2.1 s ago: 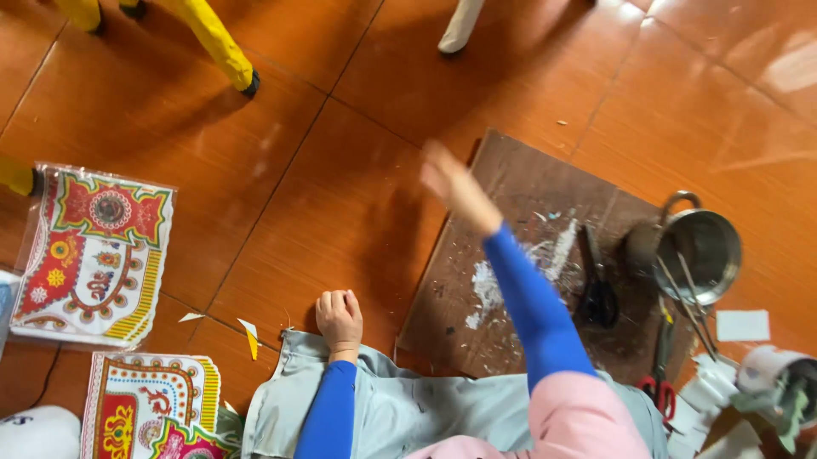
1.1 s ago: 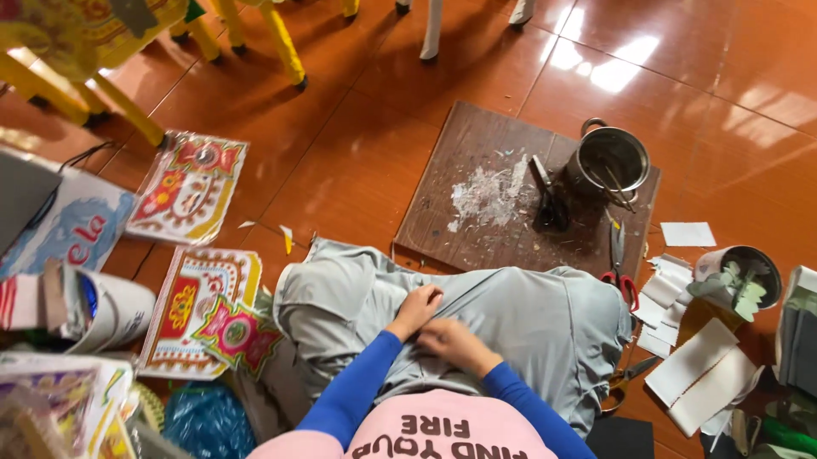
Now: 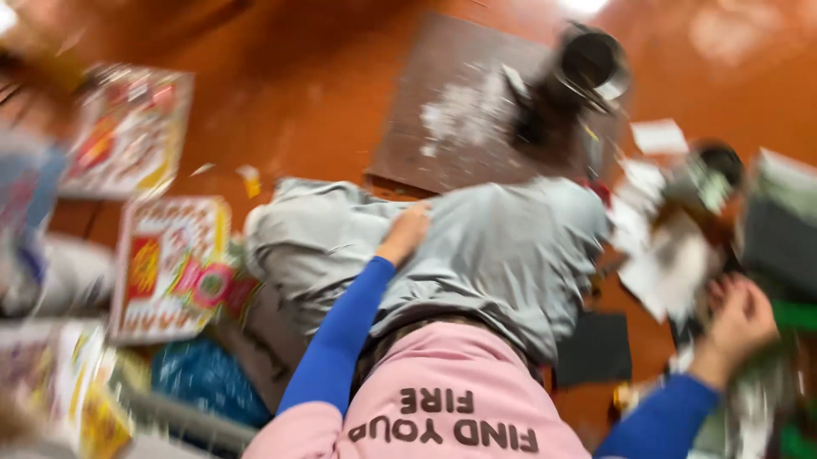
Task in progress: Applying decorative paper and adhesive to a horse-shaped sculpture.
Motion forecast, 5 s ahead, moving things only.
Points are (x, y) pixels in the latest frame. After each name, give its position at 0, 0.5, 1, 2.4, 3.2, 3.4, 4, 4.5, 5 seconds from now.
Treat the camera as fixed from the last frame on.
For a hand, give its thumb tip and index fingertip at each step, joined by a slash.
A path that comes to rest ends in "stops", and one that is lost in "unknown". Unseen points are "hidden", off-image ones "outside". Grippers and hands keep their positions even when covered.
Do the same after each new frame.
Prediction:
green paper horse sculpture: hidden outside outside (766, 52) outside outside outside (338, 7) (353, 10)
left hand: (428, 217)/(429, 205) (418, 205)/(412, 206) (419, 204)/(406, 205) (419, 193)/(413, 178) (295, 167)/(261, 158) (292, 162)/(259, 156) (281, 145)/(242, 137) (249, 123)/(232, 123) (245, 121)/(230, 121)
right hand: (737, 284)/(737, 276) (810, 314)/(807, 305) outside (735, 33)/(736, 44) (217, 35)/(221, 31) (222, 57)/(228, 27) (378, 46)/(396, 5) (369, 62)/(371, 42) (372, 63)/(372, 49)

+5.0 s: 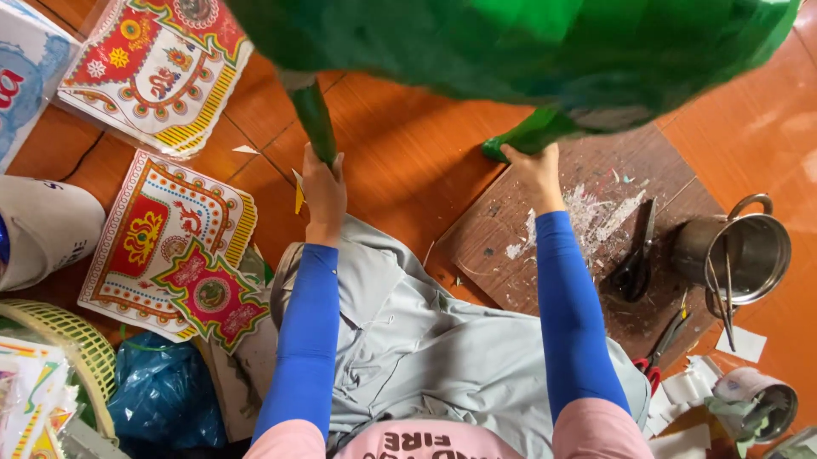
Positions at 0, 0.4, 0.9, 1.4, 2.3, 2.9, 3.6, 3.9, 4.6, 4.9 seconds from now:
green paper horse sculpture: (511, 54) (496, 50) (450, 68) (460, 35) stops
long yellow adhesive strip with white backing: outside outside outside outside outside outside outside outside (616, 384) (546, 323)
left hand: (341, 151)/(326, 143) (342, 158)/(321, 149) (345, 168)/(322, 158) (346, 184)/(304, 163) (505, 386)/(500, 383) (507, 383)/(498, 380) (507, 387)/(500, 386) (507, 388)/(501, 387) (537, 381)/(536, 373) (534, 353)/(547, 348)
right hand: (503, 145)/(512, 132) (530, 119)/(530, 102) (538, 93)/(543, 78) (466, 288)/(469, 278) outside outside outside outside (595, 443)/(590, 436) (522, 398)/(507, 387)

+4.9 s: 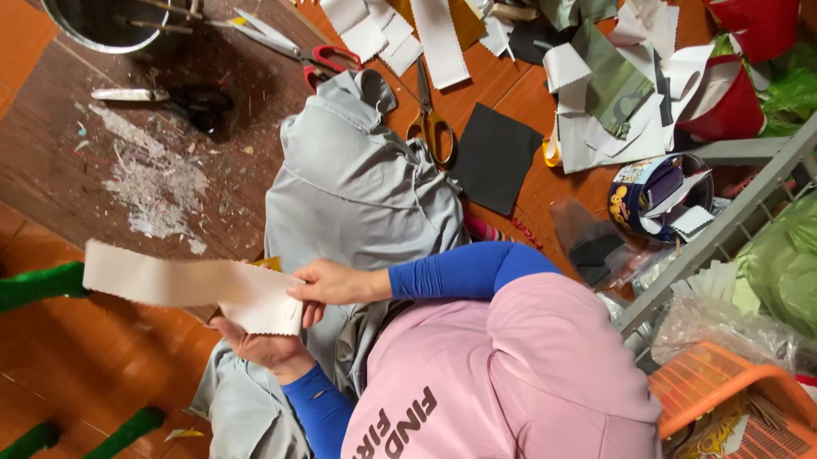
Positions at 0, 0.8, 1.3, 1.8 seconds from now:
long yellow adhesive strip with white backing: (204, 284) (241, 293) (219, 276) (206, 306)
short curled yellow adhesive strip with white backing: (551, 148) (551, 148) (551, 148) (409, 74)
left hand: (213, 321)/(232, 274) (220, 308)/(239, 278) (206, 281)/(226, 265) (178, 316)/(204, 284)
right hand: (289, 288)/(286, 300) (349, 261)/(335, 245) (554, 162)/(556, 154) (433, 91)/(442, 82)

